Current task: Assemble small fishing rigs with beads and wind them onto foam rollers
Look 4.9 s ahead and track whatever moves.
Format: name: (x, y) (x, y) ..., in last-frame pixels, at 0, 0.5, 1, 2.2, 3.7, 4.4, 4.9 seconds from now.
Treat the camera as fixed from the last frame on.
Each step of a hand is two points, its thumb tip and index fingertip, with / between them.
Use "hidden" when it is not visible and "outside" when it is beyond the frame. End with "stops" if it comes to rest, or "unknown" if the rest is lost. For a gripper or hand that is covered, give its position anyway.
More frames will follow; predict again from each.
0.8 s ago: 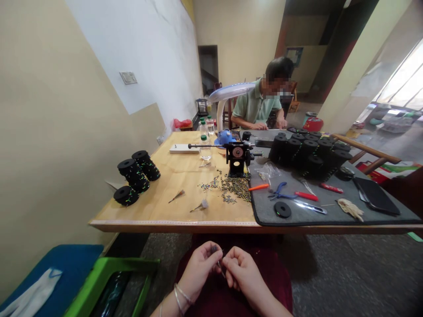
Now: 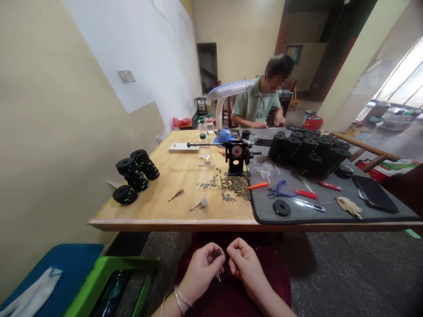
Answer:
dark bead threader with white stem: (217, 269) (213, 258) (209, 246) (207, 250) (181, 208) stops
orange bead threader: (176, 195) (176, 195) (176, 195) (176, 195) (201, 241) (219, 253) (218, 250)
left hand: (228, 255)/(223, 259) (226, 253)/(224, 259) (219, 242)/(220, 244) (220, 245)/(220, 252) (204, 238)/(200, 238) (229, 253)/(220, 257) (228, 252)/(221, 250)
right hand: (227, 245)/(230, 253) (225, 246)/(230, 255) (226, 263)/(230, 266) (219, 247)/(219, 247) (227, 243)/(230, 251) (222, 247)/(227, 255) (224, 245)/(229, 254)

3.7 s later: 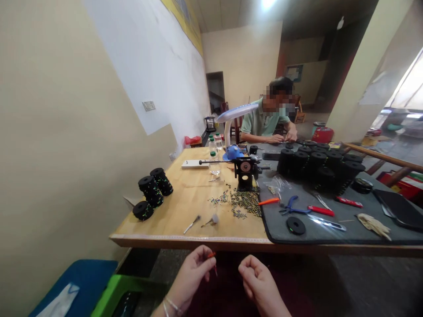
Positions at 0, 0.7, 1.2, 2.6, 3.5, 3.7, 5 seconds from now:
orange bead threader: (213, 259) (231, 274) (230, 270) (231, 272) (227, 267) (228, 265) (228, 277)
left hand: (216, 255)/(212, 256) (241, 274)/(233, 278) (241, 273)/(234, 271) (242, 276)/(237, 279) (237, 267)/(233, 270) (235, 265)/(233, 270) (239, 276)/(240, 281)
right hand: (239, 262)/(243, 272) (234, 267)/(240, 277) (236, 265)/(242, 275) (237, 267)/(240, 276) (239, 266)/(245, 279) (238, 269)/(244, 282) (240, 266)/(243, 277)

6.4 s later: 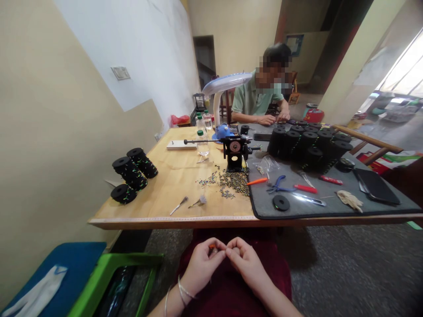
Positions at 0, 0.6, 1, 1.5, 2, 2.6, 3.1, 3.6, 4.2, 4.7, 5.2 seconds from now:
dark bead threader with white stem: (179, 205) (179, 205) (179, 205) (179, 205) (179, 205) (179, 205) (182, 205) (217, 256) (215, 253) (215, 253) (222, 255)
orange bead threader: (213, 251) (203, 237) (210, 246) (206, 244) (197, 235) (178, 192) (172, 192) stops
left hand: (226, 251)/(226, 252) (213, 235)/(214, 237) (228, 251)/(227, 251) (225, 242)/(220, 249) (210, 229)/(209, 236) (175, 197)/(180, 189) (184, 206)/(185, 209) (224, 244)/(217, 248) (227, 249)/(223, 254) (227, 248)/(223, 253) (230, 246)/(227, 248)
right hand: (226, 249)/(230, 254) (232, 257)/(235, 260) (229, 249)/(234, 256) (231, 241)/(227, 240) (224, 249)/(229, 256) (233, 240)/(236, 249) (233, 239)/(236, 248) (227, 242)/(232, 251) (225, 244)/(229, 252) (225, 245)/(227, 251) (227, 240)/(232, 248)

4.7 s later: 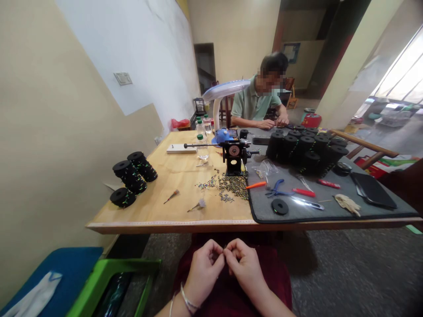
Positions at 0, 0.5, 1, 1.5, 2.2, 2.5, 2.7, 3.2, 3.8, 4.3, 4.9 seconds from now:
dark bead threader with white stem: (214, 257) (221, 259) (220, 259) (218, 259) (217, 258) (218, 261) (218, 261) (214, 256) (210, 255) (210, 267) (209, 261)
left hand: (226, 252)/(222, 258) (229, 250)/(225, 252) (226, 246)/(222, 250) (226, 249)/(223, 252) (226, 253)/(226, 258) (227, 253)/(226, 258) (226, 255)/(226, 259) (226, 252)/(226, 256) (218, 239)/(217, 242) (228, 258)/(226, 255) (225, 253)/(226, 242)
right hand: (224, 249)/(226, 256) (226, 244)/(231, 252) (225, 250)/(230, 260) (225, 247)/(230, 258) (226, 245)/(229, 253) (231, 241)/(233, 250) (230, 242)/(233, 249) (227, 247)/(230, 252) (229, 265)/(231, 266) (229, 253)/(234, 259) (230, 251)/(235, 258)

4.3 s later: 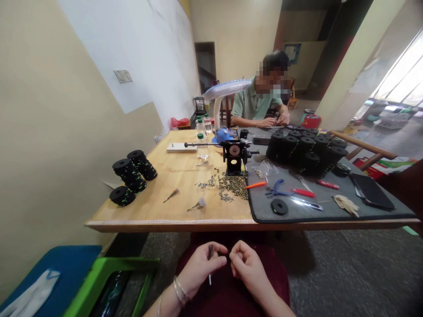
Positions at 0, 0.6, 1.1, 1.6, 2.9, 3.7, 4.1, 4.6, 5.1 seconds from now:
dark bead threader with white stem: (210, 266) (209, 260) (206, 257) (211, 260) (222, 266) (222, 264) (221, 263) (215, 255) (216, 258)
left hand: (228, 258)/(226, 255) (225, 252)/(225, 241) (224, 247)/(223, 251) (225, 250)/(224, 250) (230, 255)/(221, 258) (227, 250)/(223, 252) (228, 250)/(223, 253) (225, 250)/(225, 253) (229, 253)/(226, 258)
right hand: (228, 252)/(234, 259) (229, 250)/(234, 257) (228, 254)/(231, 261) (223, 254)/(224, 258) (225, 249)/(230, 255) (223, 254)/(228, 265) (223, 253)/(228, 263) (225, 249)/(229, 258) (231, 242)/(234, 252)

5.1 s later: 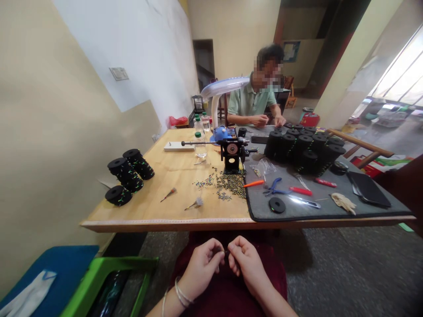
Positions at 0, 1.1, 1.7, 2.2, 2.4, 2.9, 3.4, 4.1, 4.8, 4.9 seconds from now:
dark bead threader with white stem: (213, 257) (211, 256) (205, 266) (204, 250) (207, 250) (185, 210) (181, 201) (177, 201) stops
left hand: (227, 252)/(224, 257) (224, 246)/(223, 248) (222, 252)/(221, 253) (221, 246)/(219, 253) (220, 247)/(221, 255) (188, 211)/(190, 210) (185, 202)/(185, 200) (239, 257)/(243, 247) (251, 254)/(248, 252) (250, 254)/(247, 252)
right hand: (228, 241)/(232, 251) (223, 257)/(227, 262) (228, 254)/(233, 261) (224, 253)/(222, 250) (220, 249)/(221, 250) (226, 243)/(230, 251) (225, 253)/(226, 261) (237, 247)/(238, 253) (262, 223)/(262, 228) (262, 223)/(262, 228)

